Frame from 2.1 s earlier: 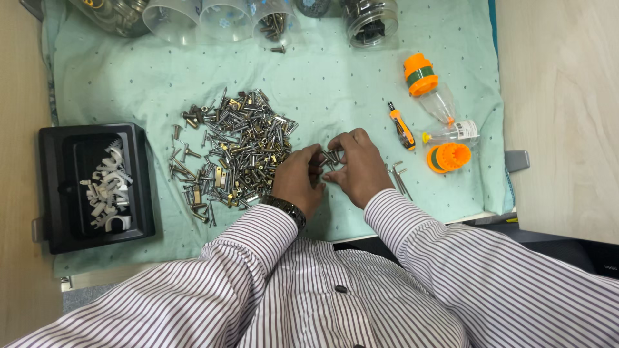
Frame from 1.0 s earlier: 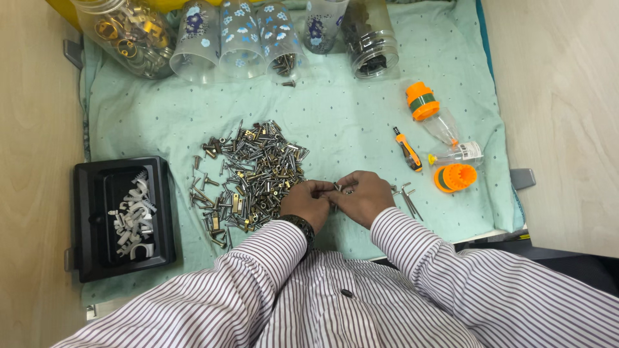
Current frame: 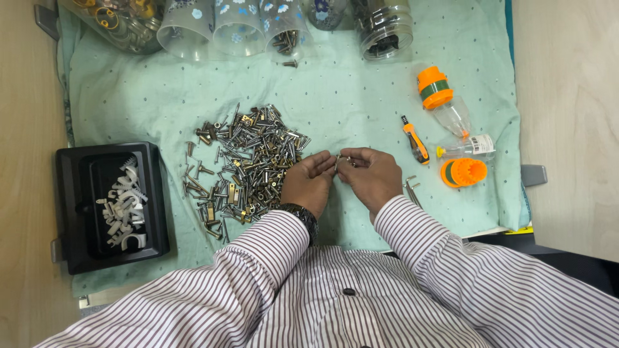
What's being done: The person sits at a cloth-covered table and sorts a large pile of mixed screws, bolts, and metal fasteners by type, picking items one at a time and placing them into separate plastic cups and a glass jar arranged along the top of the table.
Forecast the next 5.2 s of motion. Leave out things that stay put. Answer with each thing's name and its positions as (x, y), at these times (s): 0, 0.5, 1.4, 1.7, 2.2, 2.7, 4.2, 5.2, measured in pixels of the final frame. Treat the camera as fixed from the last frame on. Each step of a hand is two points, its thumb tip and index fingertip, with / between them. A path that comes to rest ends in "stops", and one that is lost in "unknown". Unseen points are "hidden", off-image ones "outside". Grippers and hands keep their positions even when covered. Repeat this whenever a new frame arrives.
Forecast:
handful of short dark screws: (346, 160) (321, 120) (297, 51) (284, 19) (277, 18) (270, 5) hidden hidden
left hand: (329, 173)/(327, 151) (287, 127)/(287, 108) (272, 50)/(267, 36) (261, 28)/(267, 20) (259, 54)/(261, 43) (267, 56)/(248, 30) (257, 85)/(255, 64) (251, 180)/(234, 152)
right hand: (342, 165)/(344, 156) (317, 103)/(312, 106) (298, 27)/(292, 30) (314, 19)/(291, 9) (311, 35)/(296, 29) (291, 5)/(295, 22) (295, 52)/(293, 45) (272, 187)/(278, 143)

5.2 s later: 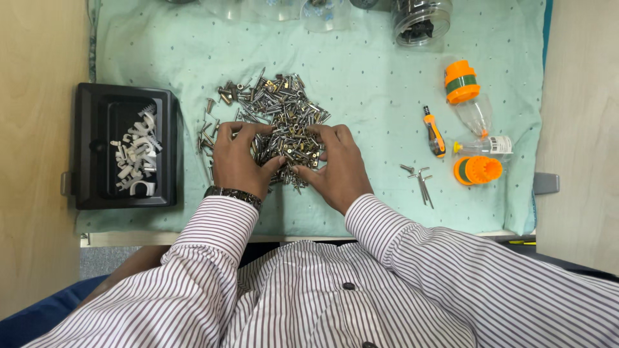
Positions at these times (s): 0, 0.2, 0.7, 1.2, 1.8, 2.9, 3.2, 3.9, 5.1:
large pile of mixed screws and fasteners: (276, 130) (276, 130) (285, 143) (283, 151) (269, 157) (280, 148) stops
small bunch of short bolts: hidden hidden hidden hidden hidden hidden (345, 151) (350, 162) (354, 137)
left hand: (278, 163)/(265, 133) (271, 157)/(262, 144) (275, 163)/(266, 153) (253, 137)/(250, 129) (254, 138)/(250, 123) (207, 155)/(202, 130) (246, 161)/(217, 133) (231, 122)/(223, 115) (239, 122)/(233, 108)
right hand: (299, 172)/(311, 129) (314, 156)/(318, 147) (307, 160)/(306, 150) (312, 129)/(313, 115) (285, 136)/(290, 122) (341, 156)/(341, 147) (325, 169)/(334, 149) (328, 162)/(335, 162) (335, 139)/(337, 131)

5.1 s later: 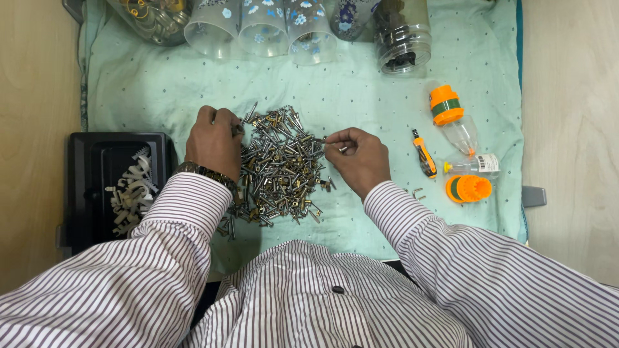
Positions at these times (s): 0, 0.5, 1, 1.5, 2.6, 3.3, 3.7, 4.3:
small bunch of short bolts: (345, 149) (296, 128) (288, 128) (294, 129) (299, 152) (317, 149) (316, 157) (325, 162)
left hand: (236, 138)/(231, 125) (239, 131)/(228, 123) (239, 136)/(226, 120) (224, 115)/(214, 112) (259, 126)/(254, 105) (261, 122)/(254, 110) (284, 140)/(285, 131) (234, 182)/(227, 165)
right hand: (327, 151)/(329, 144) (279, 128)/(281, 116) (269, 133)/(280, 125) (294, 112)/(284, 118) (302, 145)/(293, 141) (319, 128)/(305, 134) (313, 132)/(307, 147) (321, 145)/(310, 142)

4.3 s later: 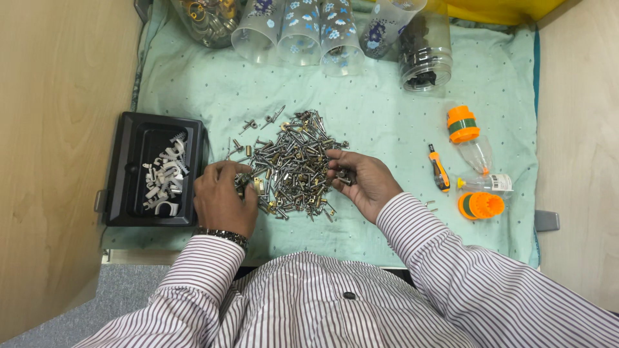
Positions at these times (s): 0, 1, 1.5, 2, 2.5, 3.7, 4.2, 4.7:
small bunch of short bolts: (344, 176) (342, 178) (340, 177) (335, 169) (373, 176) (374, 170) (382, 164) (382, 164)
left hand: (251, 189)/(246, 172) (251, 193)/(246, 186) (243, 172)/(244, 173) (252, 164)/(257, 156) (259, 171)/(253, 165) (274, 186)/(271, 173) (245, 178)/(241, 160) (288, 195)/(284, 180)
right hand: (341, 159)/(330, 155) (335, 157)/(327, 160) (338, 156)/(328, 157) (337, 166)/(318, 149) (364, 159)/(361, 162) (358, 176)/(357, 163) (313, 191)/(318, 165) (317, 186)/(316, 172)

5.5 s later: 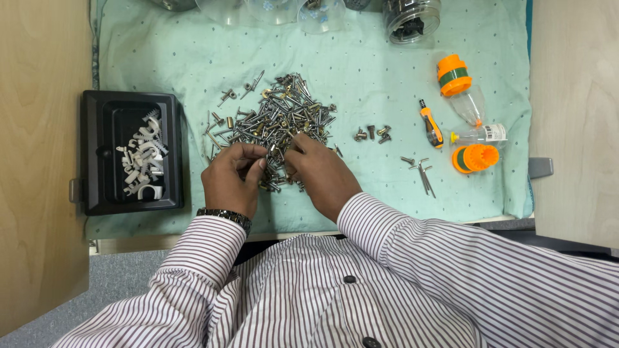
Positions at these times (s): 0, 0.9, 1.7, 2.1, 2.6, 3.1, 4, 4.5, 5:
short steel bolt: hidden hidden (283, 149) (369, 126) (369, 127) (369, 127) (369, 127) (369, 127) hidden
left hand: (261, 163)/(261, 154) (275, 175)/(269, 160) (275, 160)/(273, 150) (277, 161)/(272, 132) (274, 158)/(268, 145) (260, 147)/(251, 143) (274, 165)/(269, 156) (306, 141)/(300, 135) (298, 147)/(294, 122)
right hand: (297, 174)/(295, 169) (303, 154)/(296, 144) (289, 151)/(285, 151) (372, 132)/(374, 123) (305, 154)/(302, 127) (294, 154)/(292, 143) (314, 152)/(318, 145) (319, 157)/(309, 142) (369, 149)/(374, 138)

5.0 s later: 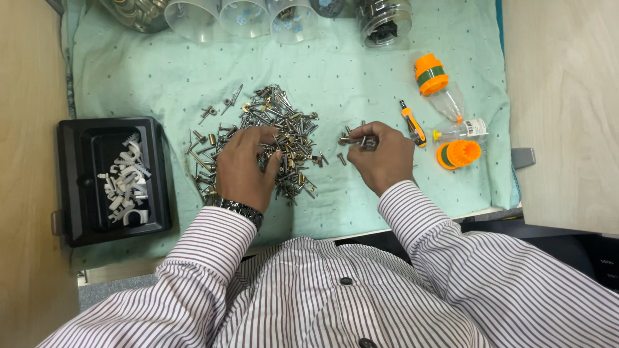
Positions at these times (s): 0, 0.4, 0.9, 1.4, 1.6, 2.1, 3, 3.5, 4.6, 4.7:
thin silver screw: hidden hidden hidden hidden hidden hidden (320, 150) (337, 158) (393, 150) (387, 150)
left hand: (280, 154)/(273, 130) (286, 152)/(279, 141) (225, 136)/(220, 138) (218, 153)/(217, 146) (220, 157)/(220, 148) (230, 160)/(229, 150) (320, 156)/(319, 145) (331, 153)/(331, 142) (306, 160)/(315, 158) (311, 172)/(320, 171)
right hand: (351, 150)/(355, 139) (358, 150)/(355, 137) (297, 135)/(292, 113) (277, 141)/(278, 124) (278, 139)/(280, 130) (276, 137)/(278, 124) (323, 132)/(325, 147) (346, 148)/(337, 154) (392, 161)/(392, 143) (387, 158)/(386, 143)

